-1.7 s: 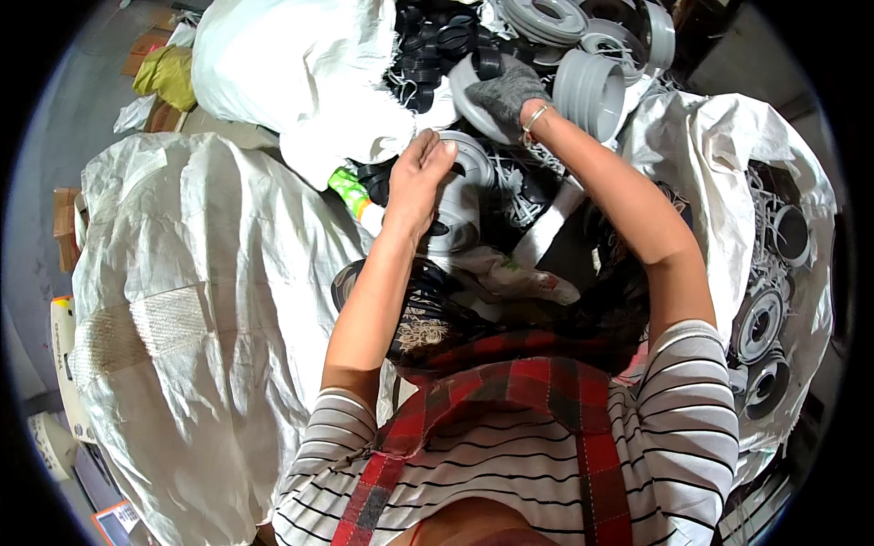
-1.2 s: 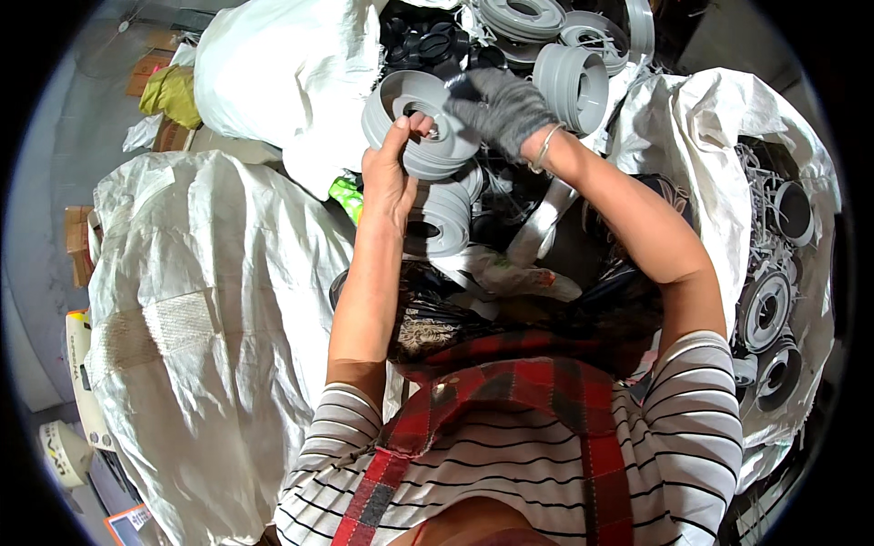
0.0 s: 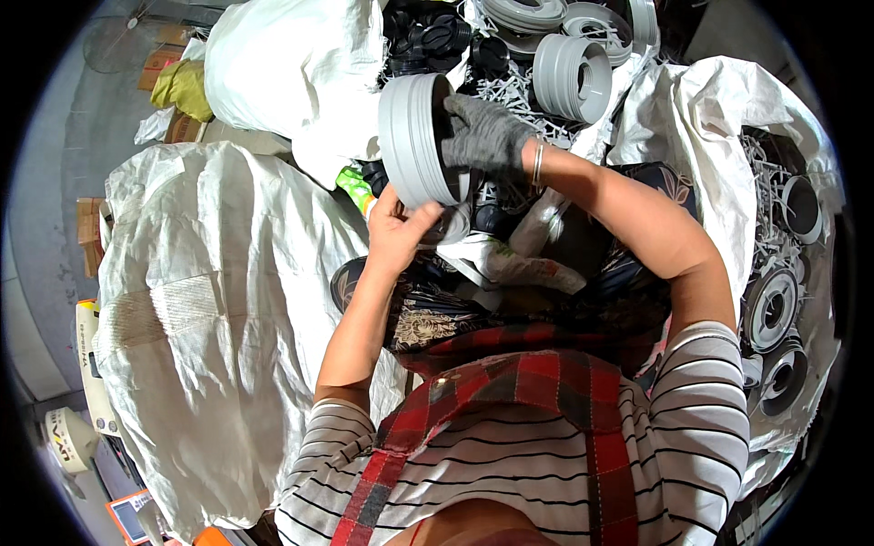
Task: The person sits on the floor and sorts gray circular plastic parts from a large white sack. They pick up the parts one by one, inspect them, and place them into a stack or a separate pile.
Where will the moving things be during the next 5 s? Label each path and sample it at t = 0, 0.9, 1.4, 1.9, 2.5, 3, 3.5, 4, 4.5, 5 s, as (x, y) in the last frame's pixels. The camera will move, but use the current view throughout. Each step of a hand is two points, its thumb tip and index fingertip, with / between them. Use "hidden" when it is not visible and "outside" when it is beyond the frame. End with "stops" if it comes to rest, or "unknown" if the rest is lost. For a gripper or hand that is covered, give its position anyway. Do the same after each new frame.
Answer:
gray plastic wheel: (423, 141) (414, 227) (433, 226) stops
gray plastic wheel: (554, 75) (527, 79) (421, 104) (367, 110) (396, 110) (409, 129) (426, 109) (414, 114) (407, 142) (405, 142)
gray plastic wheel: (584, 81) (557, 72) (455, 89) (527, 109) (532, 116) stops
black plastic cap: (445, 130) (411, 240) (424, 232) stops
black plastic cap: hidden hidden hidden hidden (453, 69) (417, 129) (418, 134) (419, 140) stops
left hand: (437, 205)/(427, 177) (428, 243)/(422, 238) (387, 110)/(406, 113) (343, 107)/(361, 105) (389, 114)/(396, 108) (387, 131)/(403, 123) (449, 175)/(431, 144) (430, 177)/(418, 147) (405, 163)/(399, 156) (405, 168)/(405, 156)
right hand: (441, 164)/(436, 122) (517, 74)/(539, 55) (446, 145)/(446, 82) (499, 107)/(520, 88) (454, 80)/(470, 41) (429, 153)/(409, 98) (443, 118)/(426, 94) (428, 126)/(430, 87) (430, 165)/(413, 120) (416, 171)/(411, 123)

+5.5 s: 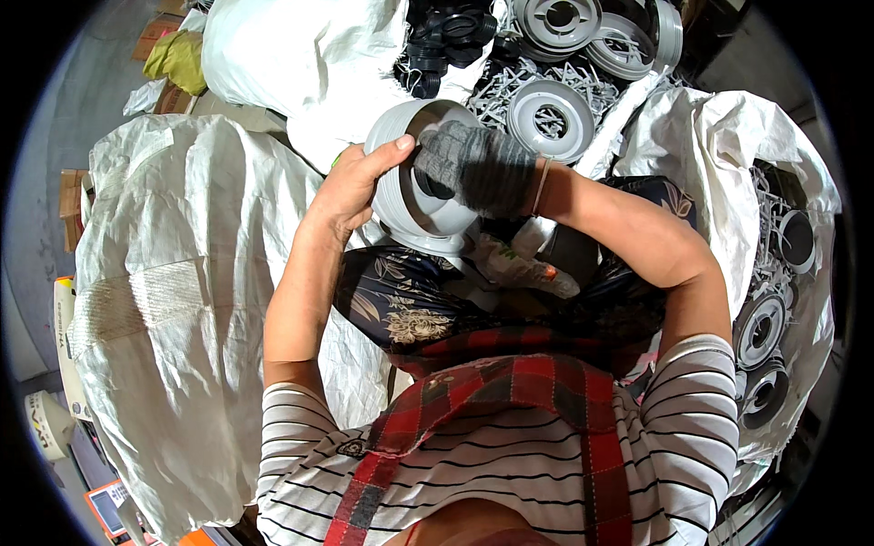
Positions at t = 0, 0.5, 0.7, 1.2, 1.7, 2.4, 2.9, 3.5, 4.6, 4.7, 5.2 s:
gray plastic wheel: (425, 171) (400, 94) (401, 113) (395, 116) (395, 116) (395, 116) (395, 116) hidden hidden hidden hidden
gray plastic wheel: (549, 121) (549, 121) (546, 119) (408, 84) (410, 92) (464, 104) (494, 83) (393, 109) (376, 114) stops
gray plastic wheel: (559, 16) (559, 16) (559, 16) (559, 16) (559, 16) (559, 16) (559, 16) (553, 8) (424, 87) (432, 90) (447, 108)
black plastic cap: (434, 171) (381, 84) (396, 109) hidden hidden (397, 106) (397, 106) hidden hidden hidden hidden
black plastic cap: hidden hidden hidden hidden (479, 52) (478, 110) (434, 108) (389, 109) hidden hidden (379, 112)
black plastic cap: hidden hidden hidden hidden hidden hidden hidden hidden (445, 66) (440, 83) (461, 111)
left hand: (406, 137)/(416, 146) (440, 152)/(383, 88) (442, 144)/(404, 112) (410, 83)/(424, 81) (415, 90)/(429, 91) (448, 117)/(459, 107) (467, 163)/(469, 99) (431, 151)/(410, 117) (403, 94)/(418, 84) (406, 95)/(423, 84) (428, 115)/(442, 105)
right hand: (448, 175)/(422, 151) (499, 120)/(498, 106) (541, 159)/(541, 152) (464, 64)/(474, 44) (498, 43)/(503, 35) (475, 143)/(477, 76) (516, 69)/(486, 70) (532, 21)/outside (454, 91)/(457, 53) (453, 103)/(454, 64) (457, 136)/(451, 77)

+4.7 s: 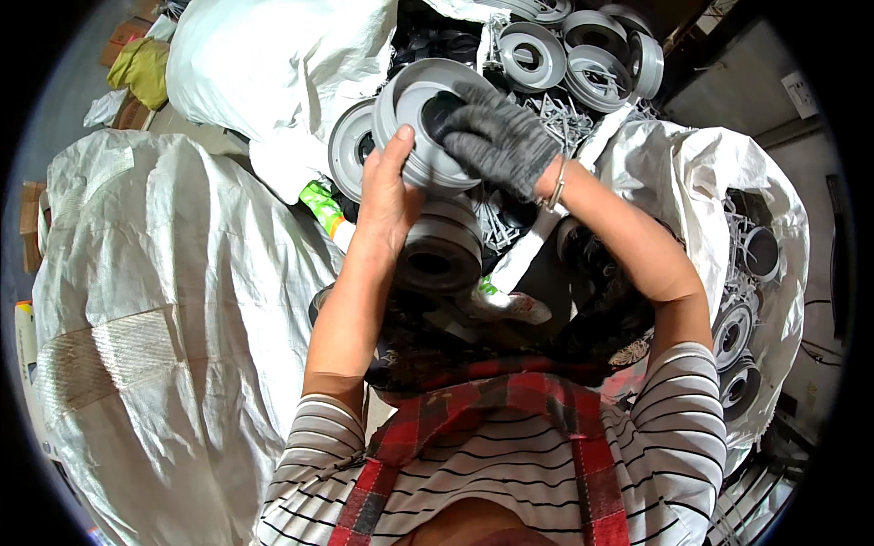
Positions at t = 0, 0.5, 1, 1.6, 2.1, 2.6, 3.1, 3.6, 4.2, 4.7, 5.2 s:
gray plastic wheel: (434, 126) (446, 146) (482, 124) (347, 116) stops
gray plastic wheel: (530, 57) (530, 57) (530, 57) (531, 58) (430, 124) (431, 128) (465, 144) (455, 139) (482, 123) (320, 87) (315, 87)
gray plastic wheel: (598, 78) (598, 78) (598, 78) (598, 78) (598, 78) (598, 78) (598, 78) (598, 78) (598, 78) (597, 83) (498, 98)
black plastic cap: (442, 117) (461, 149) (464, 113) (341, 108) (340, 108) (340, 108) (340, 108) (340, 108) (340, 108) hidden hidden
black plastic cap: hidden hidden hidden hidden hidden hidden (478, 143) (485, 134) (464, 116) (381, 92) (305, 79)
left hand: (410, 129)/(422, 117) (432, 154)/(440, 141) (450, 202)/(459, 143) (385, 140)/(366, 108) (453, 131)/(448, 121) (448, 135)/(449, 136) (450, 157)/(457, 147) (471, 192)/(462, 159) (457, 203)/(453, 133) (352, 100)/(337, 69) (505, 144)/(477, 92)
right hand: (455, 141)/(456, 97) (456, 176)/(452, 111) (493, 114)/(468, 113) (527, 86)/(527, 78) (495, 131)/(491, 113) (505, 97)/(513, 90) (471, 169)/(478, 106) (477, 141)/(471, 116) (503, 109)/(480, 103) (591, 106)/(593, 102) (524, 146)/(512, 136)

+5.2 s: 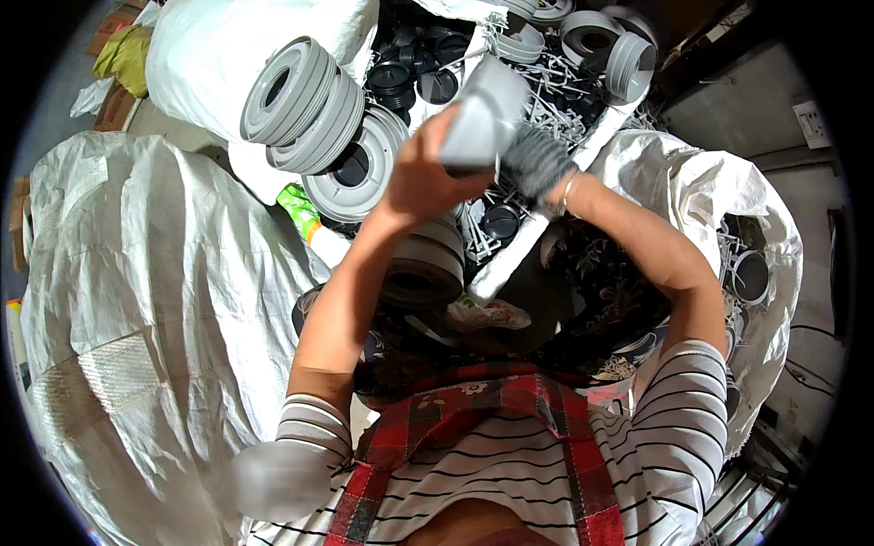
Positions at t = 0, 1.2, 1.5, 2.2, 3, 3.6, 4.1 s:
gray plastic wheel: (485, 113) (426, 150) (430, 153) (466, 133) (284, 55) stops
gray plastic wheel: (630, 67) (630, 67) (630, 67) (630, 67) (556, 103) (356, 120) (361, 123)
left hand: (489, 166)/(462, 105) (419, 167)/(428, 150) (426, 178)/(426, 166) (453, 228)/(440, 150) (380, 122)/(370, 94) (328, 143)/(360, 123) (344, 135)/(370, 124)
right hand: (511, 159)/(500, 148) (453, 184)/(439, 113) (452, 187)/(437, 118) (479, 122)/(451, 122) (533, 114)/(550, 97) (463, 98)/(468, 94) (463, 64)/(478, 66)

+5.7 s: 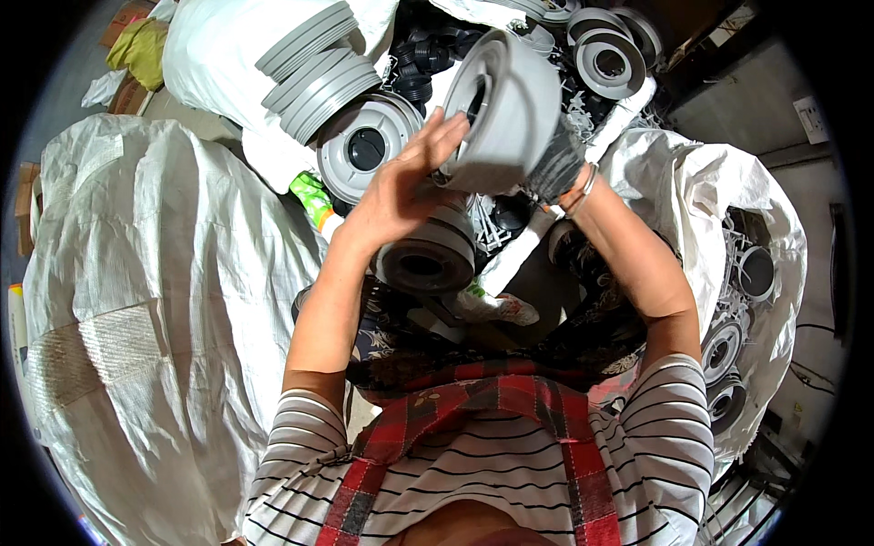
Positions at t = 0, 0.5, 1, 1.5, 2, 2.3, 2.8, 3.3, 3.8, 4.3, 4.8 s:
gray plastic wheel: hidden hidden hidden hidden hidden hidden hidden hidden hidden (374, 139) (340, 42)
gray plastic wheel: (369, 149) (369, 149) (369, 149) (369, 149) (369, 149) (369, 149) (369, 149) (369, 149) (369, 149) (348, 168) (254, 129)
gray plastic wheel: (332, 102) (332, 102) (332, 102) (336, 104) (308, 130) (223, 144) hidden hidden hidden hidden hidden
gray plastic wheel: (309, 81) (309, 81) (309, 81) (311, 84) (284, 92) (229, 70) hidden hidden hidden hidden hidden
gray plastic wheel: (306, 40) (306, 40) (306, 40) (303, 50) (287, 47) outside hidden hidden hidden hidden hidden
gray plastic wheel: (500, 113) (502, 120) (502, 93) outside outside outside hidden hidden hidden hidden hidden
gray plastic wheel: (422, 221) (422, 221) (422, 221) (422, 221) (422, 221) (422, 221) (422, 221) (422, 221) (431, 213) (426, 215) (419, 240)
black plastic cap: (419, 265) (419, 265) (419, 265) (419, 265) (419, 265) (419, 265) (419, 265) (419, 265) (424, 261) (422, 264) (422, 285)
black plastic cap: (365, 149) (365, 149) (365, 149) (365, 149) (365, 149) (365, 149) (365, 149) (365, 149) (365, 149) (344, 171) (254, 133)
black plastic cap: (477, 104) (478, 113) (477, 87) outside outside hidden hidden hidden hidden hidden hidden
left hand: (453, 202)/(456, 125) (453, 202)/(460, 127) (365, 140)/(358, 122) (289, 117)/(318, 105) (296, 139)/(300, 121) (214, 291)/(144, 192) unknown
right hand: (508, 110)/(484, 107) (509, 114)/(485, 103) (472, 95)/(467, 80) outside (298, 19)/outside (444, 194)/(413, 134) unknown

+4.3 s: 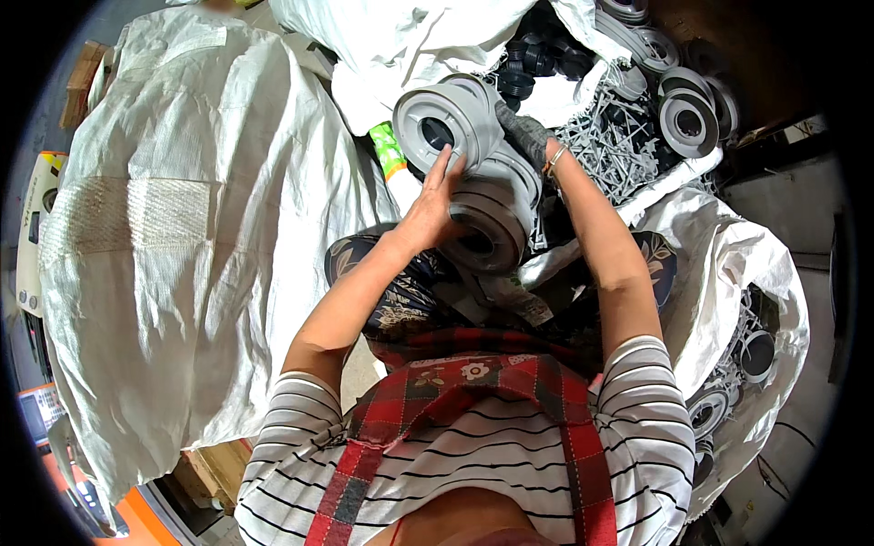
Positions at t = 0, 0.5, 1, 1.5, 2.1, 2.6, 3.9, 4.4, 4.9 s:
gray plastic wheel: (467, 116) (497, 27) hidden hidden hidden hidden hidden hidden hidden
gray plastic wheel: (440, 132) (415, 63) hidden hidden hidden hidden hidden hidden hidden
black plastic cap: (436, 134) (406, 68) hidden hidden hidden hidden hidden hidden hidden
gray plastic wheel: (688, 123) (688, 123) (688, 123) (688, 123) (688, 123) (684, 127) (534, 174) stops
gray plastic wheel: (686, 93) (686, 93) (686, 93) (686, 93) (686, 93) (671, 83) (496, 166) stops
gray plastic wheel: hidden hidden hidden hidden (712, 100) hidden (644, 192) stops
gray plastic wheel: hidden hidden hidden hidden (614, 34) (614, 34) (620, 54) (629, 123) (611, 106)
gray plastic wheel: hidden hidden hidden hidden outside outside outside (644, 24) (635, 38)
left hand: (468, 229)/(464, 158) (471, 242)/(456, 113) unknown
right hand: (504, 122)/(507, 119) (568, 30)/(540, 26) (100, 67)/(110, 53) (681, 11)/(685, 7) (701, 103)/(720, 89) (691, 87)/(694, 79) (590, 25)/(592, 25) (644, 85)/(648, 85) (619, 58)/(610, 48)

